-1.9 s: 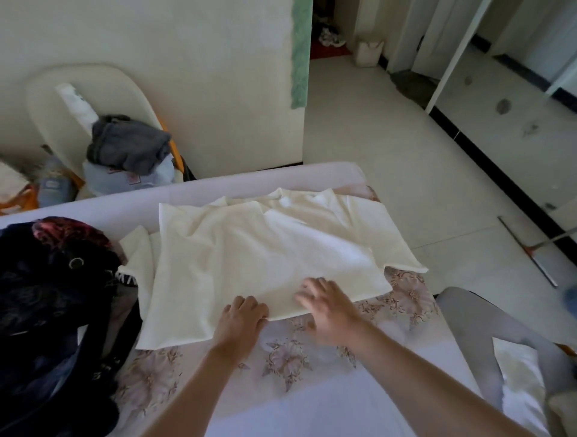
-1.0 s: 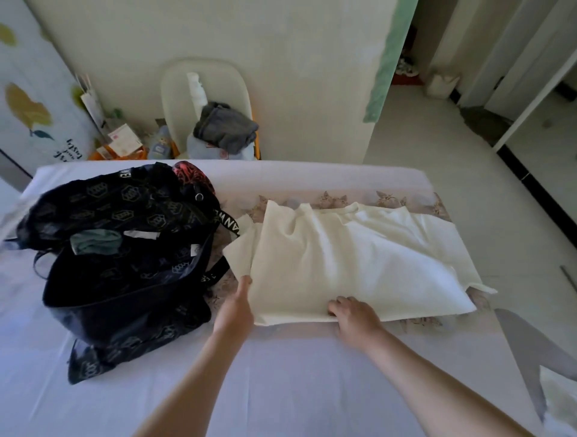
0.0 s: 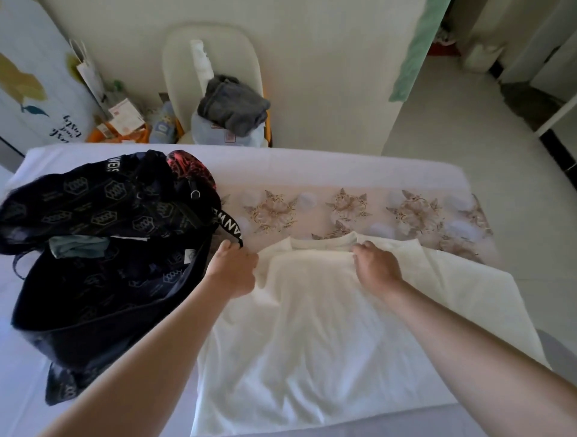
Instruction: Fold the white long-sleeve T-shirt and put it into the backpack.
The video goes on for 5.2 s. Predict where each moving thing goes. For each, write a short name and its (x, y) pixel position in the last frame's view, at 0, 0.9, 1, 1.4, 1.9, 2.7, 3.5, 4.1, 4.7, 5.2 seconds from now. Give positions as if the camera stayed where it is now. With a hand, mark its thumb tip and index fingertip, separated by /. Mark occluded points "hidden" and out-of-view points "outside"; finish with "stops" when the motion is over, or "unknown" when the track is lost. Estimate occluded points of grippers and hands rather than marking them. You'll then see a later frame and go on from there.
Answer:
white T-shirt: (347, 333) (351, 319) (351, 316) (350, 315) (339, 327) (404, 319) (355, 320) (344, 326) (360, 327) (347, 331)
left hand: (246, 268)/(253, 262) (352, 270)/(353, 253) (367, 273)/(366, 254) (367, 293)/(368, 266) (403, 350)/(398, 314) (533, 341)/(537, 341) (412, 277)/(385, 271) (426, 306)/(437, 282) (424, 326)/(418, 334) (406, 324)/(395, 311)
right hand: (358, 256)/(354, 248) (405, 264)/(401, 248) (408, 255)/(410, 250) (434, 275)/(428, 255) (473, 374)/(471, 346) outside/(542, 364) (485, 319)/(464, 304) (454, 345)/(441, 308) (460, 343)/(448, 309) (444, 360)/(429, 320)

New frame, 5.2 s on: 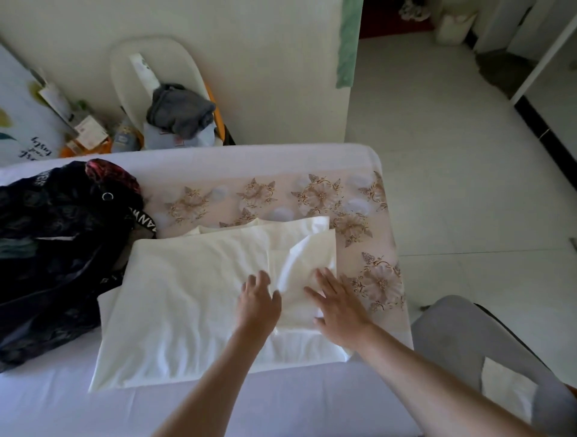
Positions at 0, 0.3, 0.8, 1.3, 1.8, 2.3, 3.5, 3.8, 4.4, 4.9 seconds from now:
white T-shirt: (221, 302) (219, 302) (221, 300) (220, 301) (186, 307) (182, 299) (232, 298) (221, 297) (181, 302) (211, 300)
left hand: (276, 293)/(268, 283) (282, 256)/(279, 246) (297, 267)/(314, 237) (284, 251)/(297, 252) (185, 282)/(210, 262) (221, 313)/(229, 286) (147, 306)/(146, 284) (138, 305)/(139, 285) (99, 334)/(112, 313) (154, 336)/(171, 328)
right hand: (315, 323)/(309, 290) (319, 319)/(311, 282) (327, 310)/(321, 292) (322, 297)/(333, 304) (219, 311)/(219, 313) (239, 331)/(247, 312) (180, 302)/(171, 292) (167, 296)/(160, 285) (144, 281)/(136, 287) (212, 303)/(199, 286)

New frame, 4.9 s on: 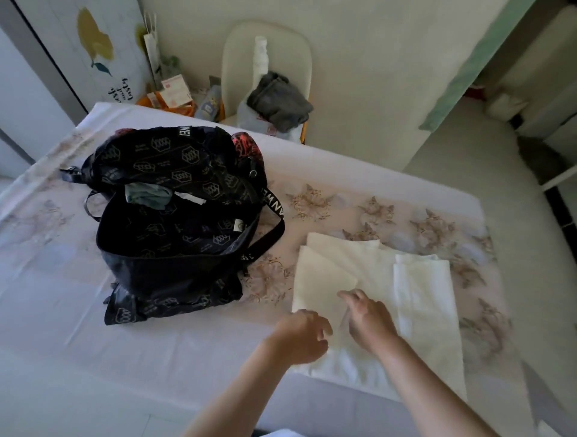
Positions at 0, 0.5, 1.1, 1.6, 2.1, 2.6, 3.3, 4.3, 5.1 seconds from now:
white T-shirt: (374, 311) (380, 317) (362, 314) (418, 331) (427, 325) (427, 340) (437, 336) (423, 328) (434, 350)
left hand: (322, 332)/(333, 328) (292, 322)/(302, 316) (291, 330)/(292, 327) (403, 328)/(396, 324) (430, 380)/(429, 345) (437, 304)/(444, 290) (456, 257)/(461, 252) (414, 380)/(413, 347) (412, 391)/(403, 396)
right hand: (359, 312)/(340, 290) (333, 292)/(323, 284) (308, 270)/(316, 266) (430, 279)/(415, 274) (458, 345)/(462, 335) (454, 327)/(465, 309) (444, 290)/(445, 290) (455, 359)/(468, 329) (463, 421)/(444, 400)

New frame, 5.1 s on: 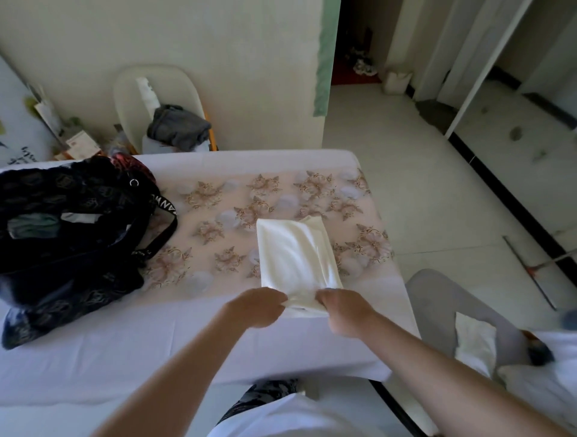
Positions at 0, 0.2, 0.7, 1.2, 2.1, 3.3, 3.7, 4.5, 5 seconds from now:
white T-shirt: (298, 266) (297, 278) (294, 266) (297, 269) (296, 258) (290, 258) (277, 247) (290, 276) (287, 278)
left hand: (281, 301)/(279, 310) (278, 299)/(275, 301) (307, 294)/(309, 270) (294, 313)/(288, 277) (299, 270)/(301, 247) (282, 246)/(278, 244) (261, 259)/(266, 240) (278, 281)/(282, 261) (268, 305)/(279, 272)
right hand: (335, 313)/(322, 304) (322, 294)/(328, 294) (321, 249)/(324, 248) (318, 307)/(314, 267) (319, 252)/(311, 230) (297, 253)/(302, 234) (290, 257)/(287, 238) (300, 278)/(300, 257) (303, 293)/(293, 261)

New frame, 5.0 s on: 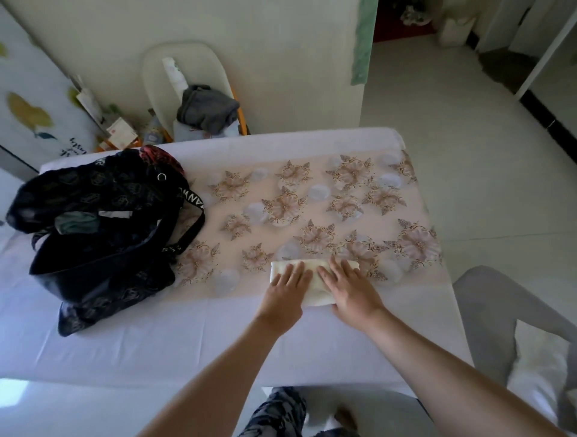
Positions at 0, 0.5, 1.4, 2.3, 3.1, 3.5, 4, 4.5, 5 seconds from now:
white T-shirt: (315, 282) (247, 280) (135, 254) (156, 257) (141, 250) (147, 253) (147, 253) (147, 253) (138, 238)
black patterned backpack: (104, 232) (104, 232) (104, 232) (104, 232) (95, 234) (98, 236) (89, 218) (92, 228) (97, 233)
left hand: (293, 312)/(305, 276) (232, 291)/(235, 258) (69, 245)/(71, 227) (121, 234)/(128, 220) (91, 182)/(93, 174) (71, 174)/(85, 161) (71, 153)/(81, 150) (83, 179)/(106, 168) (97, 159)/(101, 164)
right hand: (331, 301)/(321, 265) (240, 298)/(239, 255) (102, 234)/(135, 239) (117, 236)/(137, 223) (97, 291)/(115, 239) (98, 222)/(103, 210) (110, 203)/(113, 198) (91, 236)/(87, 224) (108, 266)/(116, 224)

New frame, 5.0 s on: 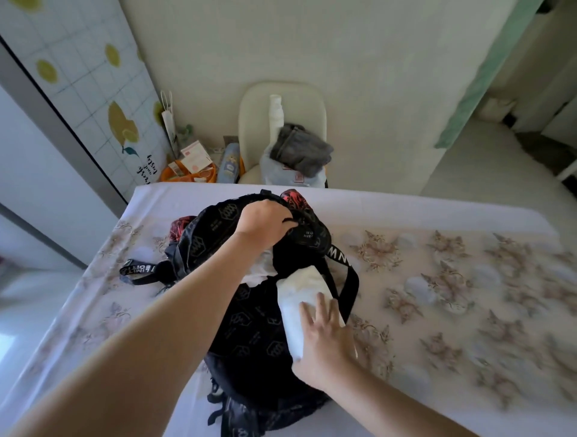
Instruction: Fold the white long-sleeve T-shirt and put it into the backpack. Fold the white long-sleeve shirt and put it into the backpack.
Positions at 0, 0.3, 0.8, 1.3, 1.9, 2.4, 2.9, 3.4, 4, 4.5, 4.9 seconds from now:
white T-shirt: (311, 314) (313, 311) (303, 273) (303, 255) (294, 243) (294, 243) (292, 243) (293, 250) hidden hidden hidden
black patterned backpack: (266, 302) (262, 304) (262, 305) (263, 296) (268, 296) (265, 295) (268, 294) (268, 289) (260, 276) (260, 276) hidden
left hand: (296, 217)/(288, 220) (297, 226)/(292, 226) (293, 220)/(292, 219) (293, 213)/(293, 211) (290, 212)/(293, 210) (293, 211)/(295, 209) (293, 209)/(295, 206) (234, 265)/(245, 224) (338, 275)/(342, 262) outside outside
right hand: (298, 356)/(303, 298) (297, 341)/(315, 286) (277, 285)/(301, 251) (286, 276)/(280, 249) (283, 267)/(281, 237) (238, 275)/(230, 270) (293, 273)/(283, 246) (312, 227)/(285, 215) (373, 279)/(370, 265) outside outside

